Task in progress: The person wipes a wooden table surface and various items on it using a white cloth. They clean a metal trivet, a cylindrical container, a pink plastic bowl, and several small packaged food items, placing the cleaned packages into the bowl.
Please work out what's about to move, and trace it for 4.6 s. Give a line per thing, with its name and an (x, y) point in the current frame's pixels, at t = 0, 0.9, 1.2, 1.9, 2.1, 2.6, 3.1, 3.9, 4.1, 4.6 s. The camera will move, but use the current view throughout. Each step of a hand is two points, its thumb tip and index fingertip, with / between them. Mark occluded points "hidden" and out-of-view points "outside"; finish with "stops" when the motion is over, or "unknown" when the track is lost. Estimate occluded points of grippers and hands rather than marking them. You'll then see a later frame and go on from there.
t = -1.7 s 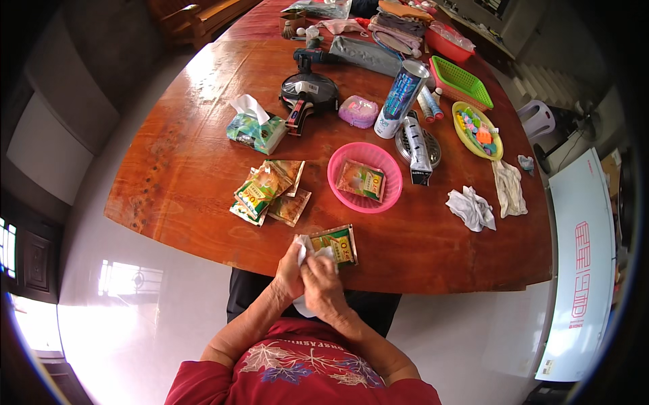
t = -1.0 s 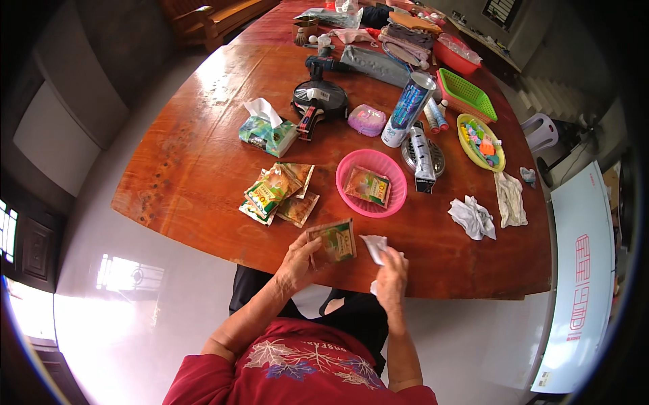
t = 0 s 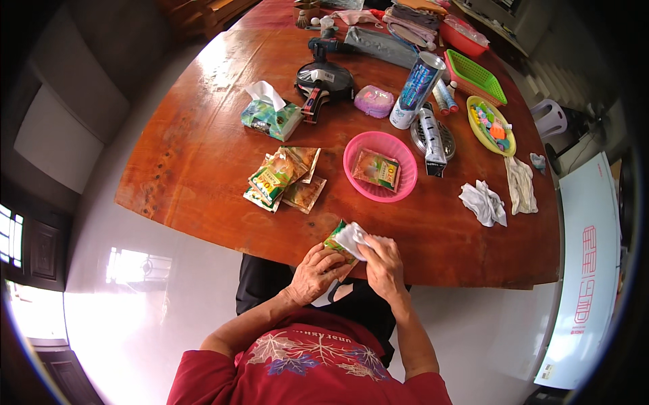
white wiping cloth: (351, 240) (350, 241) (354, 254) (331, 223) (346, 227) (356, 226) (347, 231) (322, 236) (327, 264) (328, 227)
green and orange food packet: (340, 248) (347, 237) (340, 251) (348, 239) (334, 237) (340, 239) (335, 239) (347, 234) (345, 237) (345, 239)
left hand: (336, 276)/(350, 267) (338, 242)/(339, 227) (339, 236)/(333, 225) (327, 235)/(328, 231) (330, 238)/(329, 232) (324, 232)/(330, 231) (323, 233)/(329, 233) (305, 221)/(323, 229) (325, 231)/(328, 230) (326, 236)/(328, 232)
right hand: (371, 258)/(362, 246) (333, 270)/(330, 260) (348, 275)/(345, 275) (332, 237)/(328, 220) (353, 243)/(352, 225) (372, 245)/(366, 225) (350, 250)/(352, 229) (324, 256)/(318, 244) (341, 279)/(330, 274) (342, 249)/(336, 235)

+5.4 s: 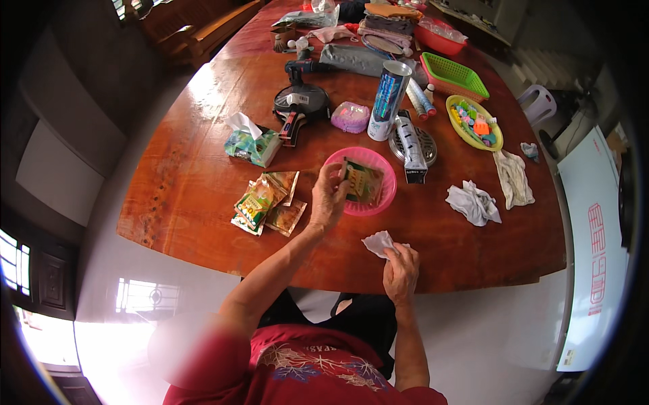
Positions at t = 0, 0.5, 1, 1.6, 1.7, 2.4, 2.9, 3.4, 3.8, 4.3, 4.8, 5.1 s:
white wiping cloth: (379, 243) (381, 245) (383, 244) (385, 243) (385, 242) (320, 227) (317, 268) (306, 242) (317, 288) (333, 251) (328, 220) (319, 255)
green and orange food packet: (260, 200) (260, 200) (265, 196) (309, 238) (326, 253) (326, 263) (330, 250) (313, 257) (330, 247) (327, 250) (327, 254) (330, 244)
left hand: (346, 182)/(342, 167) (354, 193)/(348, 175) (264, 201)/(243, 188) (308, 239)/(298, 232) (322, 251)/(316, 240) (327, 249)/(329, 244) (315, 244)/(324, 242) (289, 227)/(323, 236) (319, 244)/(324, 239) (318, 245)/(322, 240) (317, 244)/(324, 239) (311, 243)/(319, 241)
right hand: (392, 260)/(389, 250) (395, 262)/(391, 252) (396, 260)/(392, 250) (397, 259)/(394, 248) (397, 257)/(395, 247) (330, 243)/(328, 229) (322, 282)/(313, 275) (318, 253)/(312, 238) (334, 280)/(321, 272) (337, 276)/(342, 252) (341, 241)/(338, 222) (330, 284)/(322, 261)

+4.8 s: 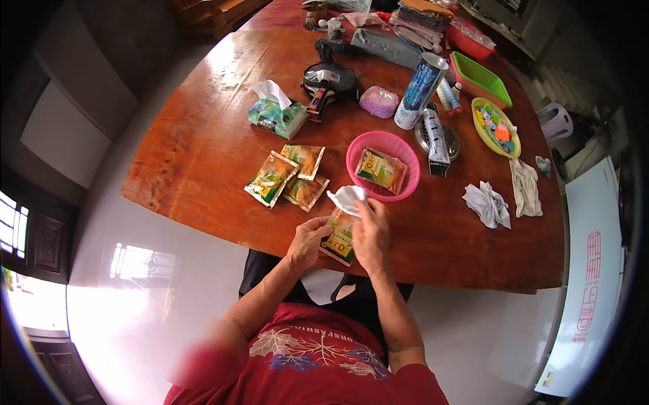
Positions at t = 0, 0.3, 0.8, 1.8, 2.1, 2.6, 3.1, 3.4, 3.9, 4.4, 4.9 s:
white wiping cloth: (348, 199) (334, 235) (393, 244) (348, 238) (332, 229) (361, 281) (356, 258) (370, 224) (360, 206) (355, 266) (339, 202)
green and orange food packet: (343, 235) (348, 225) (367, 214) (335, 236) (340, 248) (358, 248) (341, 248) (349, 233) (346, 233) (349, 235) (338, 237)
left hand: (332, 223)/(338, 220) (326, 222)/(334, 221) (348, 235)/(361, 220) (336, 270)/(349, 262) (334, 273)/(344, 264) (349, 254)/(353, 228) (343, 243)/(340, 228) (350, 228)/(352, 222) (343, 224)/(348, 220) (338, 226)/(346, 223) (330, 216)/(346, 219)
right hand: (358, 222)/(358, 203) (341, 265)/(337, 241) (400, 262)/(402, 240) (368, 251)/(361, 234) (345, 239)/(342, 225) (378, 292)/(372, 280) (373, 274)/(368, 262) (375, 255)/(378, 232) (362, 236)/(364, 213) (370, 280)/(365, 260) (349, 226)/(344, 206)

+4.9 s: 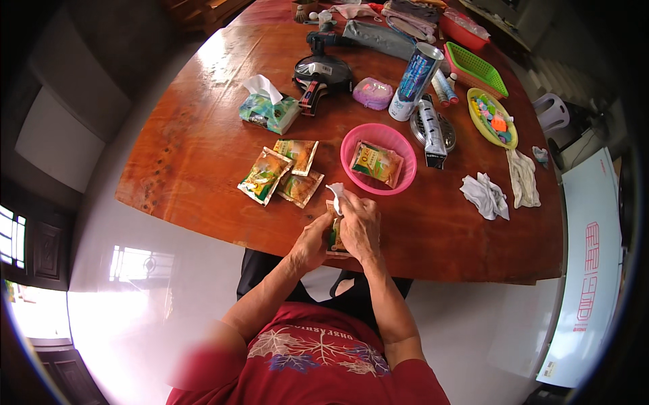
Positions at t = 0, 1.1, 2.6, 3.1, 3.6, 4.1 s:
white wiping cloth: (337, 197) (339, 210) (371, 241) stops
green and orange food packet: (337, 233) (340, 236) (336, 212) (388, 155) (388, 158) (379, 155)
left hand: (329, 212)/(344, 214) (330, 220)/(341, 215) (331, 213)/(331, 200) (382, 149)/(383, 134) (391, 167)/(395, 149) (304, 152)/(288, 127)
right hand: (348, 222)/(342, 201) (350, 242)/(344, 223) (388, 254)/(381, 244) (385, 249)/(383, 238) stops

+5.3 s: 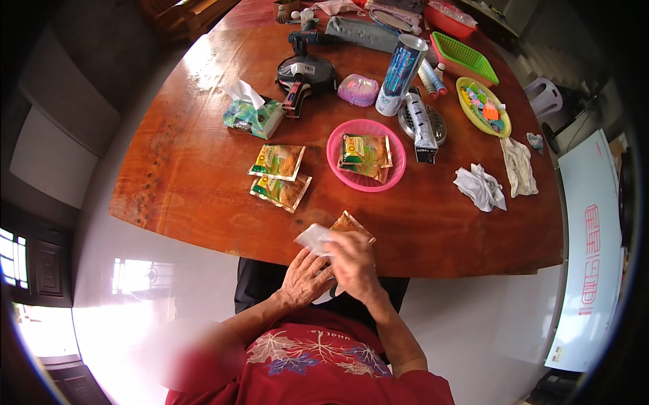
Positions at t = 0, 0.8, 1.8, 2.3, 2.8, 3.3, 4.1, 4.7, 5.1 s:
white wiping cloth: (315, 239) (322, 234) (330, 217) (325, 261) (339, 218) (353, 271) (344, 268) (333, 246) (320, 227)
green and orange food packet: (348, 231) (348, 231) (338, 228) (334, 233) (332, 239) (333, 232) (339, 228) (341, 234) (327, 249)
left hand: (332, 281)/(338, 263) (333, 276)/(342, 261) (324, 273)/(323, 252) (335, 220)/(334, 207) (332, 207)/(328, 205) (329, 204)/(327, 204) (331, 206)/(330, 209) (330, 281)/(343, 275) (324, 280)/(336, 277)
right hand: (341, 253)/(336, 240) (337, 255)/(332, 242) (344, 245)/(338, 229) (341, 269)/(331, 266) (353, 232)/(348, 209) (371, 272)/(358, 263) (363, 275)/(353, 265) (354, 257)/(346, 244) (335, 240)/(331, 227)

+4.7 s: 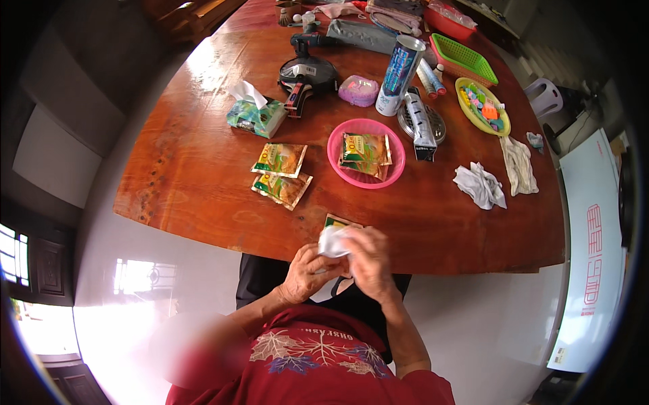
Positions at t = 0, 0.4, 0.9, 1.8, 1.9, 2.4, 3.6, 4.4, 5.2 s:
white wiping cloth: (334, 242) (322, 224) (321, 229) (381, 231) (407, 231) (330, 204) (344, 226) (338, 215) (348, 245)
green and orange food packet: (342, 231) (329, 246) (342, 233) (339, 247) (339, 232) (328, 218) (334, 216) (329, 220) (342, 218)
left hand: (331, 277)/(343, 271) (325, 277)/(337, 273) (327, 278)/(336, 272) (332, 231)/(326, 216) (331, 223)/(322, 214) (324, 210)/(326, 209) (327, 213)/(329, 212) (323, 212)/(328, 211) (320, 211)/(327, 211)
right hand: (355, 254)/(347, 240) (336, 237)/(333, 224) (334, 256)/(327, 243) (389, 249)/(390, 235) (402, 243)/(408, 229) (334, 228)/(338, 204) (355, 245)/(355, 215) (345, 227)/(339, 210) (350, 253)/(345, 249)

